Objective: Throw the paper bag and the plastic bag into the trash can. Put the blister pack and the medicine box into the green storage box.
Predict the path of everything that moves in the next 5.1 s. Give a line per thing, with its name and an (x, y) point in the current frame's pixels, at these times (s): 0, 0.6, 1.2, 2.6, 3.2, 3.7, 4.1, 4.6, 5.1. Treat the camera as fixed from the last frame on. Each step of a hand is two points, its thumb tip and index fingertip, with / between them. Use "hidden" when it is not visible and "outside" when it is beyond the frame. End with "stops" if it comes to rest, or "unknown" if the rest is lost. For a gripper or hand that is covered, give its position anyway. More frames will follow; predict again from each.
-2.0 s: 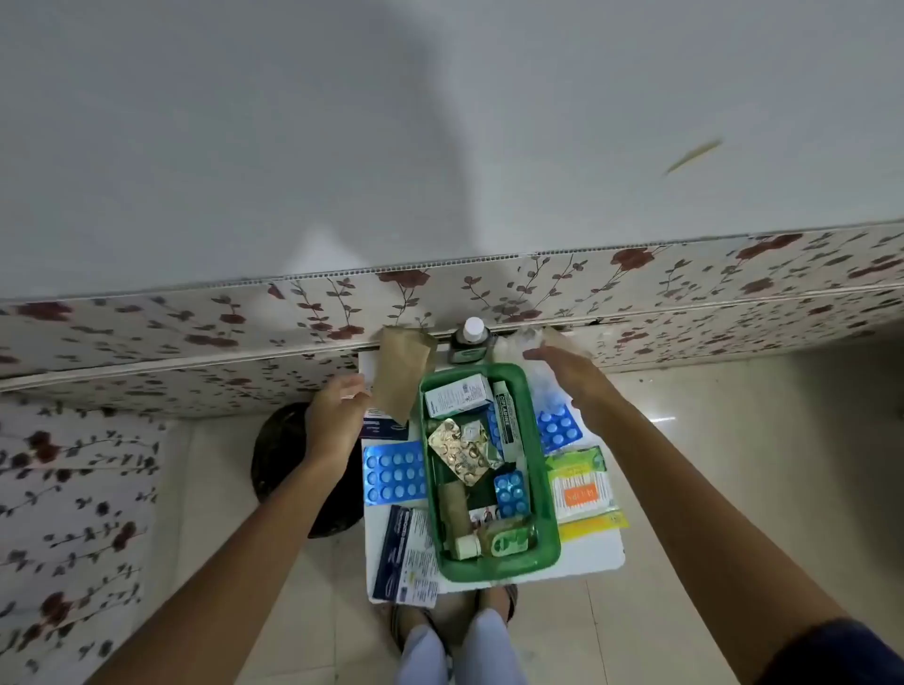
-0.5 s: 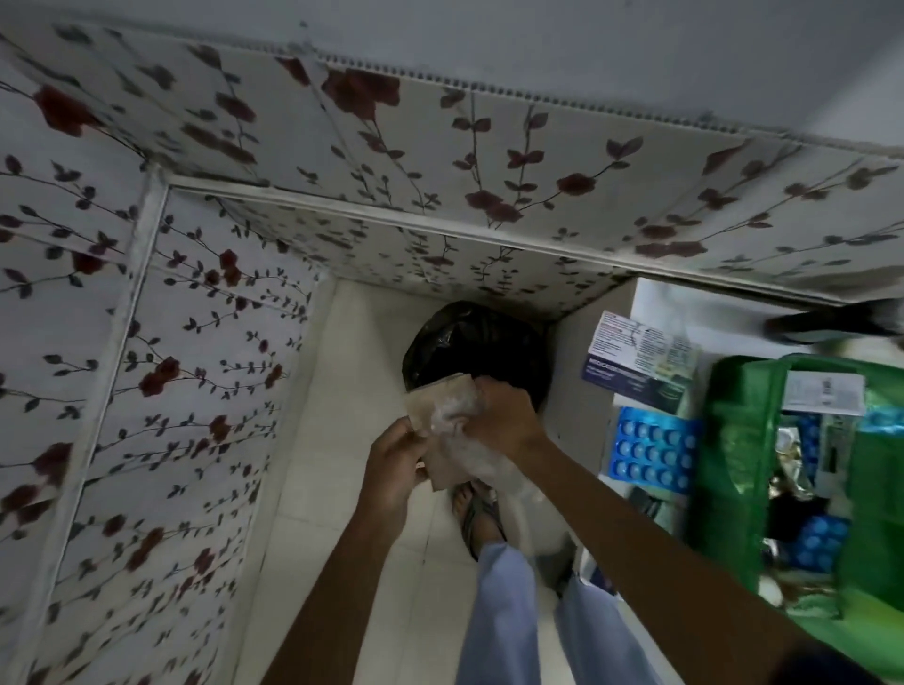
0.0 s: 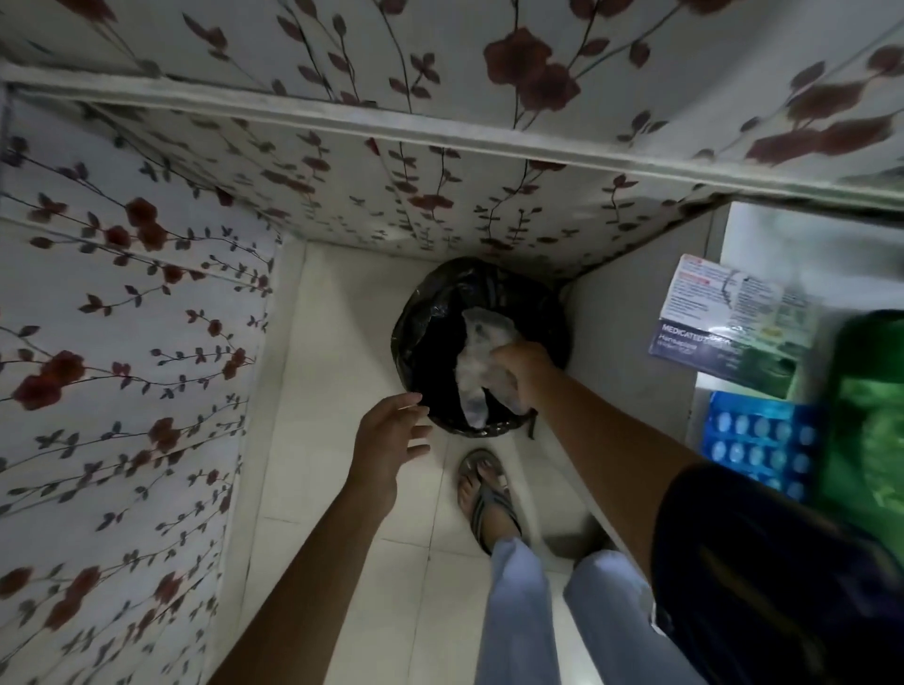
clear plastic bag: (483, 362) (586, 379) hidden hidden hidden hidden hidden hidden hidden
blue blister pack: (760, 443) (760, 443) (784, 481) outside outside hidden outside outside hidden
white and navy medicine box: (729, 578) (729, 578) (729, 578) outside outside outside hidden hidden hidden
left hand: (419, 411)/(426, 398) (609, 457)/(621, 430) (726, 455)/(717, 467) (669, 566)/(674, 548) (856, 500)/(894, 496) outside outside outside (781, 348)/(714, 313)
right hand: (487, 357)/(496, 352) (827, 449)/(815, 439) outside outside outside outside outside outside outside

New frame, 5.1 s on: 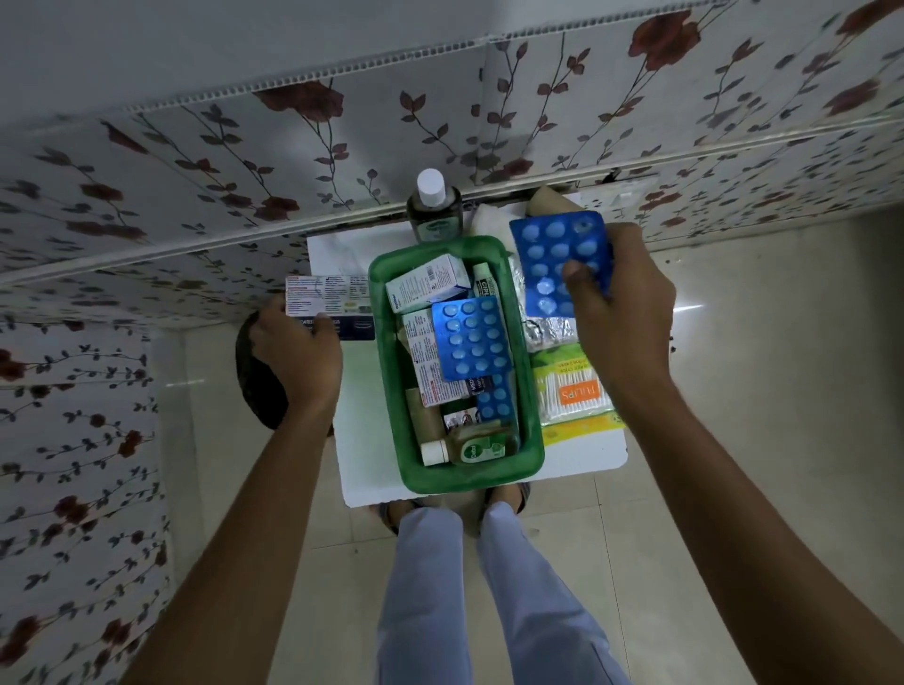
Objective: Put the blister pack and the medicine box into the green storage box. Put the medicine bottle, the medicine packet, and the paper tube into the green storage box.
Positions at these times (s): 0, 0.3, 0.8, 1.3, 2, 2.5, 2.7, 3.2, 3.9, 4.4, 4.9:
blue blister pack: (559, 263) (430, 354) (402, 380) (402, 380) (402, 380) (402, 380) (402, 380) (402, 380) (402, 380) hidden hidden
white and navy medicine box: (331, 304) (331, 299) (307, 312) (453, 336) (472, 342) (462, 347) hidden hidden hidden hidden hidden
green and yellow cotton swab packet: (573, 393) (573, 393) (573, 393) (573, 393) (566, 388) (584, 318) (461, 334) (427, 349) (460, 344) stops
brown medicine bottle with white cap: (434, 209) (434, 209) (434, 209) (434, 209) (434, 209) (434, 209) (434, 209) (429, 225) (417, 271) (424, 387) (405, 384)
left hand: (319, 314)/(298, 305) (334, 316)/(294, 310) (313, 342)/(292, 323) (440, 369)/(423, 334) (447, 345)/(422, 309) (376, 354)/(386, 336) (362, 356)/(363, 331) (359, 348)/(365, 322) (335, 350)/(335, 325) (361, 384)/(365, 358) (371, 379)/(379, 353)
right hand: (578, 259)/(586, 237) (443, 346)/(462, 290) (556, 346)/(538, 329) (610, 342)/(593, 323) (561, 386)/(612, 350) (587, 308)/(622, 289) (475, 321)/(504, 260) (451, 359)/(436, 337) (452, 229)/(479, 212) (458, 399)/(476, 395) (423, 411)/(430, 338)

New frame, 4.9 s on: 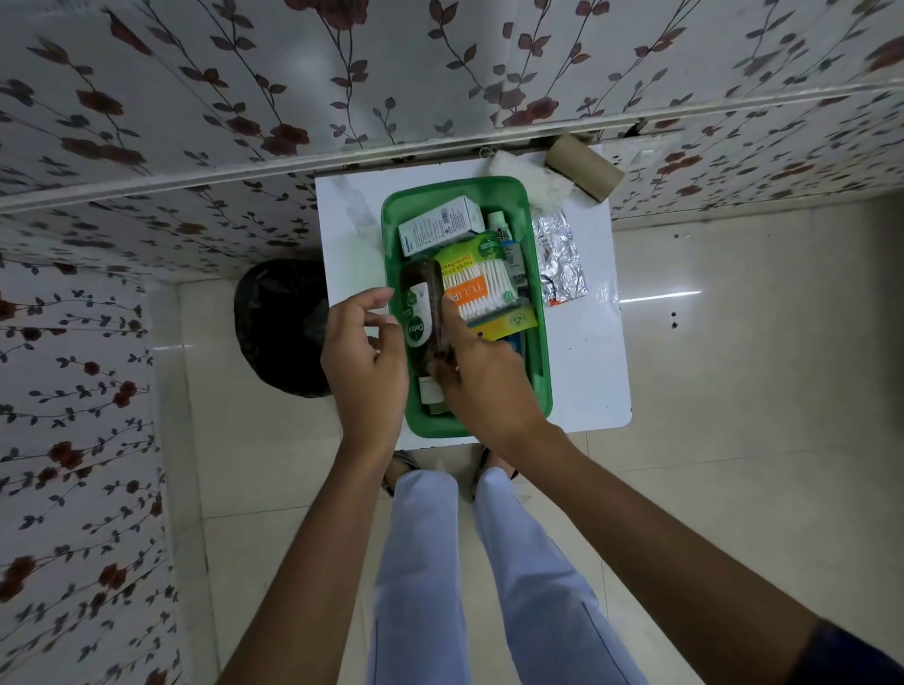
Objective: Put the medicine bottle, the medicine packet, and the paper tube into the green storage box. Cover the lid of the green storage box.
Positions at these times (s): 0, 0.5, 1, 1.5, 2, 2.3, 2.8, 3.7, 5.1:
brown medicine bottle with white cap: (424, 318) (469, 314) stops
silver foil medicine packet: (557, 257) (557, 257) (552, 258) (582, 216) (495, 305) (512, 341) (500, 347) stops
brown paper tube: (583, 167) (583, 167) (583, 167) (583, 167) (587, 153) (595, 181) (534, 273) (334, 405) (334, 405)
white gauze roll: (530, 181) (530, 181) (530, 181) (530, 181) (530, 181) (530, 181) (530, 181) (515, 168) (357, 266)
green storage box: (466, 306) (466, 306) (466, 306) (466, 306) (466, 306) (466, 306) (466, 306) (466, 306) (358, 291)
left hand: (384, 320)/(394, 293) (412, 283)/(415, 254) (504, 187)/(514, 166) (566, 180)/(564, 167) (488, 287)/(466, 273) (504, 327)/(480, 328) (423, 278)/(421, 267) (398, 292)/(392, 258) (270, 289)/(290, 307)
right hand: (435, 357)/(445, 282) (488, 278)/(476, 250) (546, 282)/(573, 275) (582, 225)/(591, 205) (606, 176)/(617, 149) (583, 219)/(609, 180) (530, 311)/(534, 260) (529, 199)/(540, 165) (498, 328)/(516, 306)

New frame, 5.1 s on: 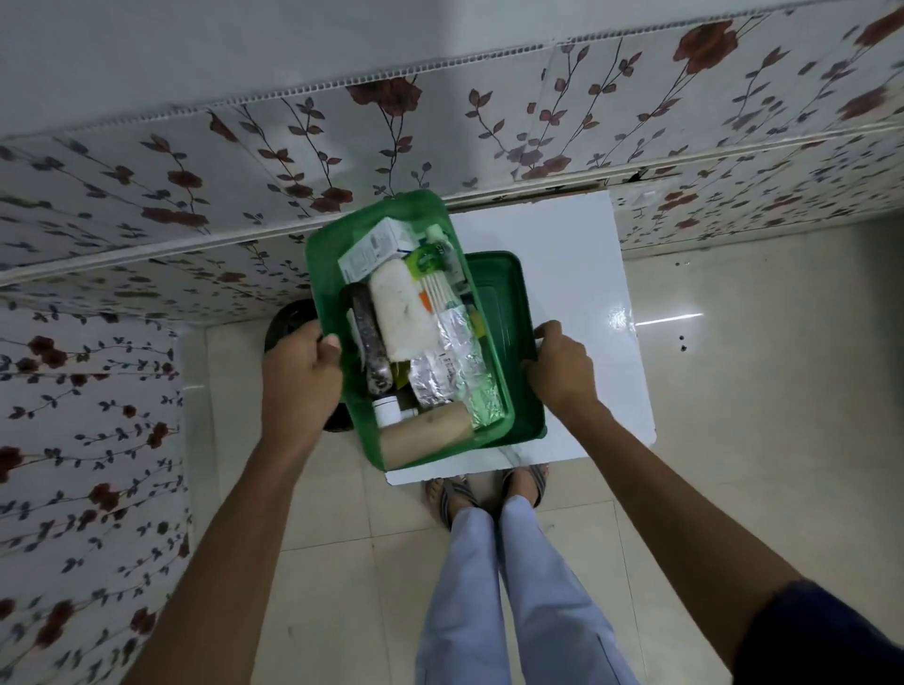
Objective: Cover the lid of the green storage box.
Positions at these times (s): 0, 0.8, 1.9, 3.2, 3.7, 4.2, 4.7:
green storage box: (408, 331) (434, 345) (482, 345) (503, 346) (502, 344) (502, 344) (514, 352)
left hand: (327, 331)/(342, 347) (421, 321)/(404, 286) (452, 323)/(449, 298) (457, 352)/(455, 338) (480, 420)/(452, 373) (473, 423)/(462, 378) (484, 431)/(474, 387)
right hand: (525, 358)/(539, 337) (498, 327)/(545, 273) (487, 338)/(555, 272) (536, 328)/(551, 301) (543, 412)/(566, 365) (542, 418)/(552, 365) (552, 426)/(560, 374)

